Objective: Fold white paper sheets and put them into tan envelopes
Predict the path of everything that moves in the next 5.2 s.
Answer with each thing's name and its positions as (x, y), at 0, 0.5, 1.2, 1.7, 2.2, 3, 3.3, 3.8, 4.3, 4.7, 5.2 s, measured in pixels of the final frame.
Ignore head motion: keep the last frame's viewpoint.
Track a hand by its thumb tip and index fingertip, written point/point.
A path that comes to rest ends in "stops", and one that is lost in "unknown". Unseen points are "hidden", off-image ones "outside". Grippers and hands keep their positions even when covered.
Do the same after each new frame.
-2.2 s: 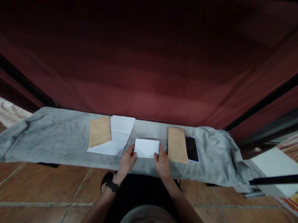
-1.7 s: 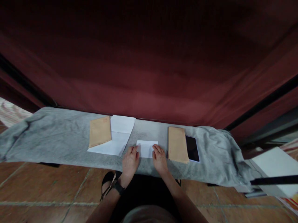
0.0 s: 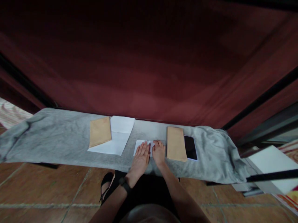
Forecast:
left hand: (147, 155)/(150, 146) (144, 157)/(147, 147) (144, 152)/(143, 143) (147, 153)/(149, 144) (148, 153)/(149, 144) (148, 153)/(149, 144) (146, 152)/(144, 143) (136, 152)/(135, 144) (144, 163)/(148, 153) (144, 164)/(143, 153) (144, 164)/(142, 154)
right hand: (156, 147)/(153, 143) (146, 151)/(145, 144) (152, 155)/(155, 146) (151, 152)/(151, 145) (151, 149)/(153, 142) (152, 154)/(152, 146) (152, 158)/(153, 149) (153, 159)/(156, 150) (148, 164)/(148, 154) (149, 166)/(150, 155) (154, 166)/(155, 156)

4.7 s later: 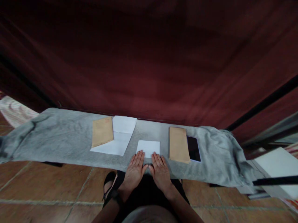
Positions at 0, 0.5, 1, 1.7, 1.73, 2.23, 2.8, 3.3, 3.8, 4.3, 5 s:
left hand: (146, 165)/(145, 153) (146, 165)/(144, 154) (161, 164)/(160, 152) (150, 153)/(148, 144) (149, 153)/(148, 144) (150, 154)/(148, 145) (150, 154)/(148, 143) (149, 154)/(148, 144) (150, 154)/(148, 144) (146, 154)/(148, 145) (143, 151)/(140, 143)
right hand: (151, 166)/(152, 156) (156, 167)/(157, 156) (158, 167)/(157, 157) (156, 167)/(157, 156) (156, 167)/(157, 156) (164, 179)/(161, 168) (178, 185)/(176, 181) (163, 178)/(158, 176) unknown

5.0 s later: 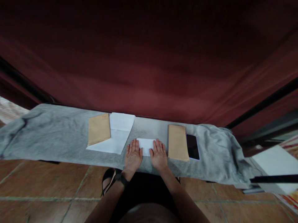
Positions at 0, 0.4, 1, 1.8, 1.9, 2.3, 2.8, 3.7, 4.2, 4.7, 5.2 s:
left hand: (141, 150)/(138, 141) (153, 154)/(152, 143) (143, 152)/(139, 142) (141, 152)/(139, 142) (141, 152)/(138, 143) (140, 153)/(138, 143) (139, 155)/(138, 145) (147, 165)/(145, 153) (144, 165)/(142, 153) (144, 165)/(144, 154) (159, 160)/(158, 150)
right hand: (152, 150)/(154, 142) (152, 151)/(154, 142) (151, 150)/(154, 142) (149, 153)/(150, 144) (146, 157)/(147, 148) (150, 161)/(152, 151) (152, 162)/(154, 151) (153, 161)/(154, 151) (154, 164)/(157, 153) (153, 166)/(154, 155) (154, 167)/(153, 157)

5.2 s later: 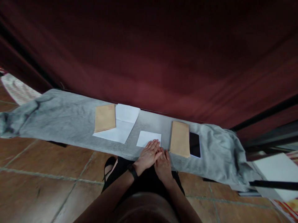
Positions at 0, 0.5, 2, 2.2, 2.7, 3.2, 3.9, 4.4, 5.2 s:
left hand: (161, 153)/(160, 144) (161, 145)/(161, 137) (145, 144)/(143, 134) (145, 144)/(143, 134) (142, 143)/(141, 135) (141, 144)/(143, 136) (149, 151)/(147, 140) (152, 152)/(152, 143) (162, 148)/(163, 139)
right hand: (155, 159)/(155, 150) (154, 158)/(154, 149) (152, 145)/(153, 137) (155, 143)/(157, 136) (158, 142)/(161, 135) (158, 146)/(158, 137) (154, 153)/(158, 143) (156, 157)/(158, 147) (156, 160)/(157, 151)

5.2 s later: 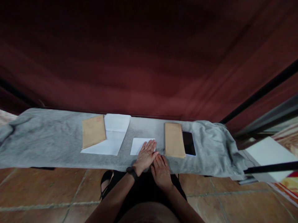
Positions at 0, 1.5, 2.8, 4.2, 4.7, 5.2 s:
left hand: (157, 153)/(157, 144) (144, 150)/(139, 141) (139, 151)/(135, 142) stops
right hand: (152, 166)/(152, 157) (152, 166)/(152, 156) (146, 150)/(149, 141) (141, 151)/(142, 143) (144, 148)/(146, 139) (147, 149)/(151, 140)

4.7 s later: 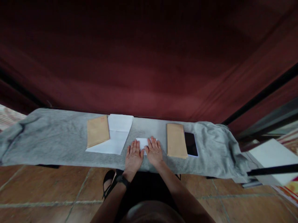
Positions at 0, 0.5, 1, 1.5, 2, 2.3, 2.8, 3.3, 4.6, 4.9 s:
left hand: (142, 151)/(138, 142) (142, 151)/(138, 142) (144, 150)/(138, 142) (143, 150)/(139, 142) (142, 150)/(138, 142) (142, 151)/(138, 142) (140, 150)/(138, 143) (140, 147)/(138, 142) (136, 152)/(138, 143) (142, 155)/(144, 145)
right hand: (146, 147)/(148, 139) (150, 149)/(154, 140) (152, 152)/(155, 144) (153, 156)/(156, 146) (152, 160)/(154, 150) (148, 163)/(151, 152) (151, 162)/(154, 151) (153, 158)/(152, 149) (154, 154)/(152, 148) (146, 156)/(147, 147)

